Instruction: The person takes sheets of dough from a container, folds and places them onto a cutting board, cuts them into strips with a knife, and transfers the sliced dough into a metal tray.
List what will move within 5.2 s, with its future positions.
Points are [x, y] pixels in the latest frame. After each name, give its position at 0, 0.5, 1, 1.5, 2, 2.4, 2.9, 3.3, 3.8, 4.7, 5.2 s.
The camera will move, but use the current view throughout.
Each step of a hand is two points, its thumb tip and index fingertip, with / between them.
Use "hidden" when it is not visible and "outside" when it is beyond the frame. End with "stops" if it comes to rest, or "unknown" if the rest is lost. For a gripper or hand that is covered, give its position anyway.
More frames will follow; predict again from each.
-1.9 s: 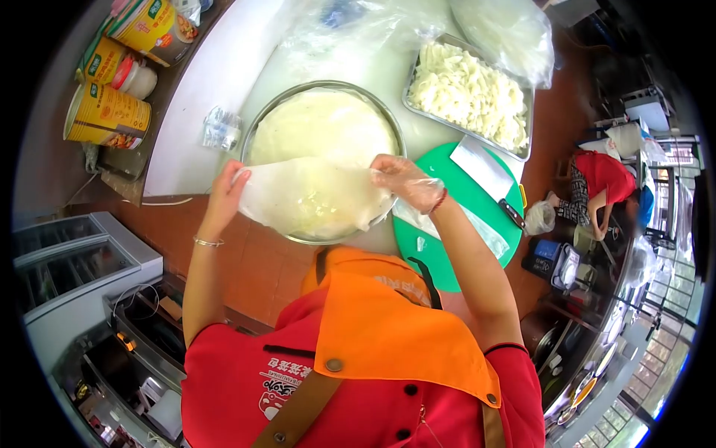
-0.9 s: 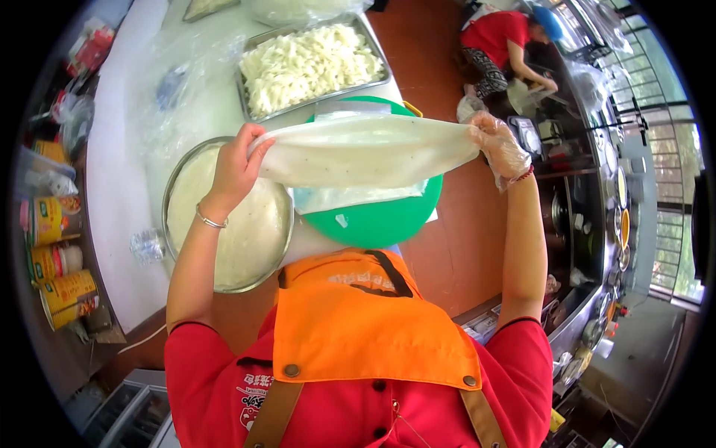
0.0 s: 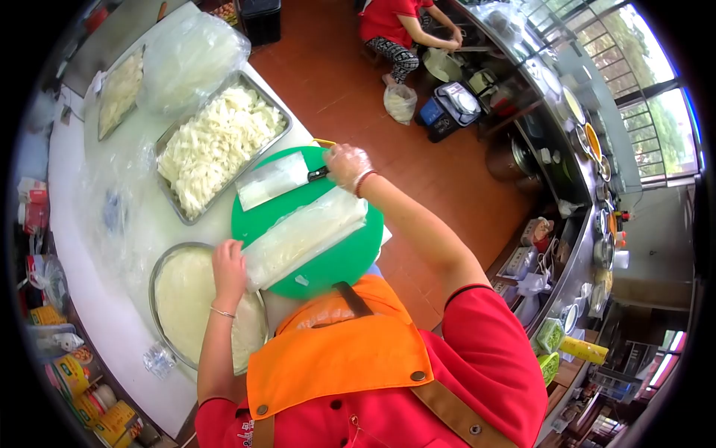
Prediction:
steel cleaver with black handle: [282, 178] [284, 185] [369, 202] [366, 204] [357, 210] [354, 217] [345, 219] [336, 220] [325, 226] [315, 238] [308, 243]
left hand: [243, 258]/[240, 245] [262, 234]/[260, 208] [342, 173]/[342, 164] [347, 185]/[348, 173] [338, 191]/[337, 179] [329, 195]/[329, 182] [323, 199]/[320, 187] [314, 201]/[313, 188] [305, 213]/[302, 201] [291, 222]/[286, 211] [285, 228]/[280, 215]
right hand: [332, 171]/[333, 160] [328, 193]/[333, 188] [386, 235]/[395, 230] [381, 241]/[392, 237] [373, 245]/[385, 242] [369, 251]/[381, 248] [363, 256]/[375, 252] [353, 256]/[367, 254] [345, 263]/[358, 259] [335, 272]/[350, 266] [327, 276]/[340, 269]

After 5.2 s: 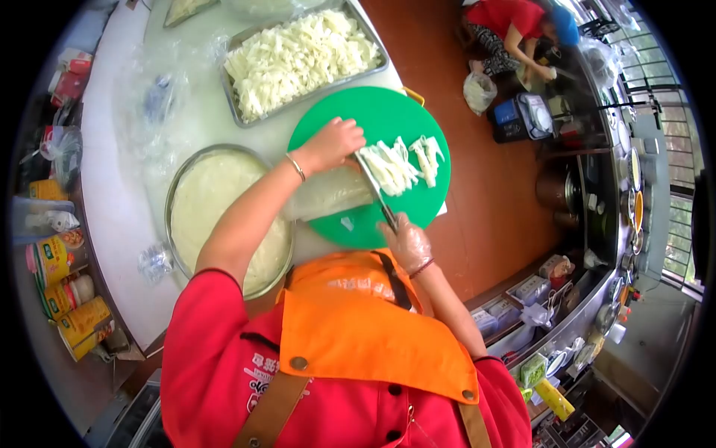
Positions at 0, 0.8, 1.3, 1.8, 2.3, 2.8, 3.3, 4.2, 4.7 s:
steel cleaver with black handle: [374, 186] [362, 200] [355, 196] [341, 198] [351, 168] [359, 118] stops
bunch of white dough strips: [401, 165] [401, 165] [401, 165] [401, 165] [401, 165] [401, 165] [378, 174] [353, 62] hidden
left hand: [354, 162]/[355, 147] [337, 174]/[334, 158] [334, 171]/[326, 152] [322, 184]/[313, 163] [314, 165]/[328, 167] [320, 172]/[321, 170] [333, 157]/[334, 163] [322, 41]/[325, 41] [294, 134]/[295, 125]
right hand: [381, 227]/[395, 225] [369, 238]/[383, 235] [367, 226]/[381, 223] [352, 232]/[364, 230] [381, 215]/[383, 231] [400, 149]/[413, 140] [411, 148]/[432, 150] [341, 39]/[359, 40] [354, 73]/[357, 59]

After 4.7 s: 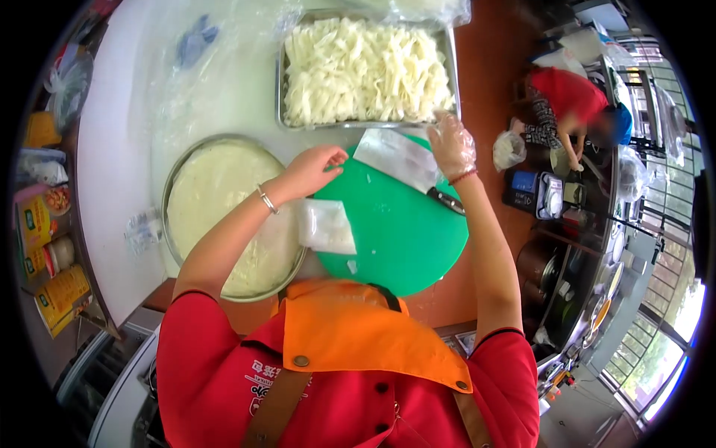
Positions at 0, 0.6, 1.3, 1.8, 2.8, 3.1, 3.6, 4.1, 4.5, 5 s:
steel cleaver with black handle: [405, 165] [405, 165] [407, 162] [413, 216] [412, 228] [420, 242] [419, 239] [406, 244] [394, 244] [386, 240]
folded white dough sheet: [327, 226] [332, 242] [396, 244] [412, 316] stops
left hand: [340, 170]/[344, 159] [331, 233]/[328, 220] [375, 258]/[395, 247] [390, 236]/[417, 226] [400, 202]/[404, 202] [406, 213]/[409, 204] [403, 219]/[407, 203] [391, 225]/[391, 209] [377, 228]/[376, 210] [372, 225]/[370, 207]
right hand: [427, 130]/[435, 114] [336, 238]/[348, 220] [445, 205]/[451, 184] [427, 263]/[442, 262] [416, 270]/[429, 271] [427, 286]/[438, 287] [423, 282]/[437, 281] [411, 284]/[427, 285] [404, 284]/[420, 285] [395, 273]/[411, 272]

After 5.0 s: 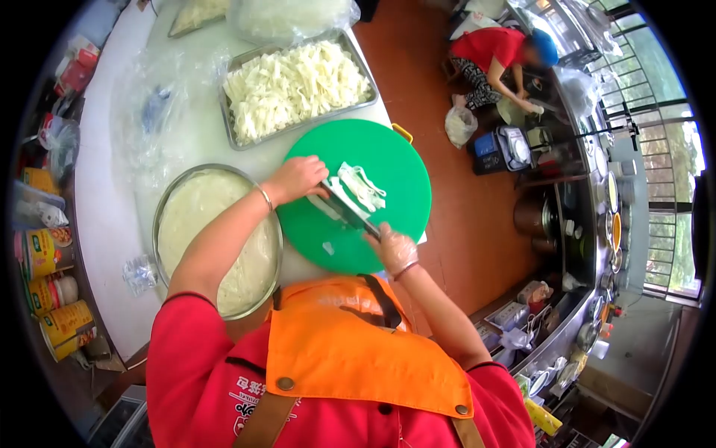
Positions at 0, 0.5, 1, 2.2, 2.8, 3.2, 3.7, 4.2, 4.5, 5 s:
steel cleaver with black handle: [348, 209] [346, 201] [405, 177] [336, 175] [335, 95] [344, 157] [341, 149] stops
small bunch of white dough strips: [359, 189] [359, 189] [359, 189] [297, 138] [243, 82] hidden hidden hidden hidden hidden
folded white dough sheet: hidden hidden hidden hidden hidden hidden [230, 231] [224, 237] [235, 254] [242, 263]
left hand: [325, 194]/[317, 177] [320, 176]/[317, 159] [325, 256]/[328, 249] [331, 155]/[315, 129] [265, 97]/[260, 80] [184, 201]/[178, 193] [186, 196]/[183, 195] [184, 199]/[181, 201] [219, 236]/[216, 235] [197, 292]/[194, 288]
right hand: [366, 236]/[383, 232] [371, 234]/[387, 232] [417, 220]/[419, 237] [339, 216]/[351, 219] [349, 140]/[364, 145] [390, 184]/[394, 174] [380, 182]/[380, 170] [354, 204]/[354, 193] [235, 224]/[237, 233] [247, 234]/[246, 230]

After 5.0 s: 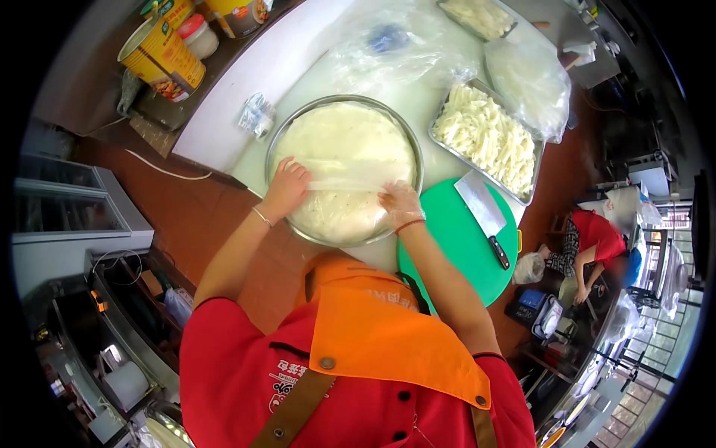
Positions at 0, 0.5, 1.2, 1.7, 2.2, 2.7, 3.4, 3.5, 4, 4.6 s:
folded white dough sheet: [345, 204] [350, 204] [347, 209] [467, 247] [465, 268] [452, 246] stops
left hand: [306, 184]/[309, 179] [320, 217]/[320, 210] [314, 199]/[308, 198] [413, 207]/[407, 204] [438, 246]/[435, 239] [365, 127]/[369, 121] [355, 108]/[350, 106] [357, 108]/[353, 106] [354, 113]/[357, 111] [361, 107]/[365, 103]
right hand: [382, 193]/[382, 189] [399, 183]/[404, 171] [382, 210]/[383, 212] [520, 279]/[519, 279] [505, 294]/[504, 294] [503, 278]/[502, 279] [475, 266]/[473, 268] [472, 268]/[472, 269] [467, 272]/[466, 273] [459, 268]/[458, 267]

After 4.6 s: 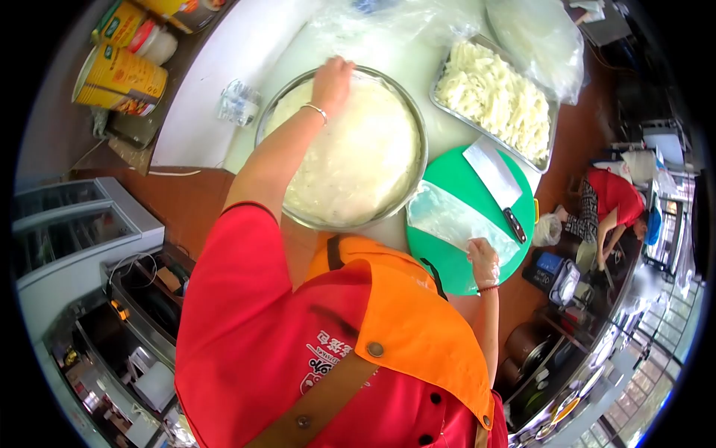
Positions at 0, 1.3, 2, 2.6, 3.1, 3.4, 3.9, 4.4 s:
folded white dough sheet: hidden [323, 144] [336, 149] [327, 173] [326, 175] [329, 182] [325, 177] [327, 183]
left hand: [349, 77]/[353, 72] [350, 79]/[341, 76] [366, 106]/[360, 100] [335, 177]/[337, 168] [275, 165]/[278, 160] [284, 205]/[297, 193] [271, 164]/[266, 154] [275, 190]/[270, 188]
right hand: [471, 245]/[471, 244] [494, 252]/[492, 251] [482, 232]/[479, 232] [372, 169]/[366, 165] [383, 184]/[375, 180] [379, 179]/[378, 156] [386, 171]/[387, 169] [375, 168]/[375, 160]

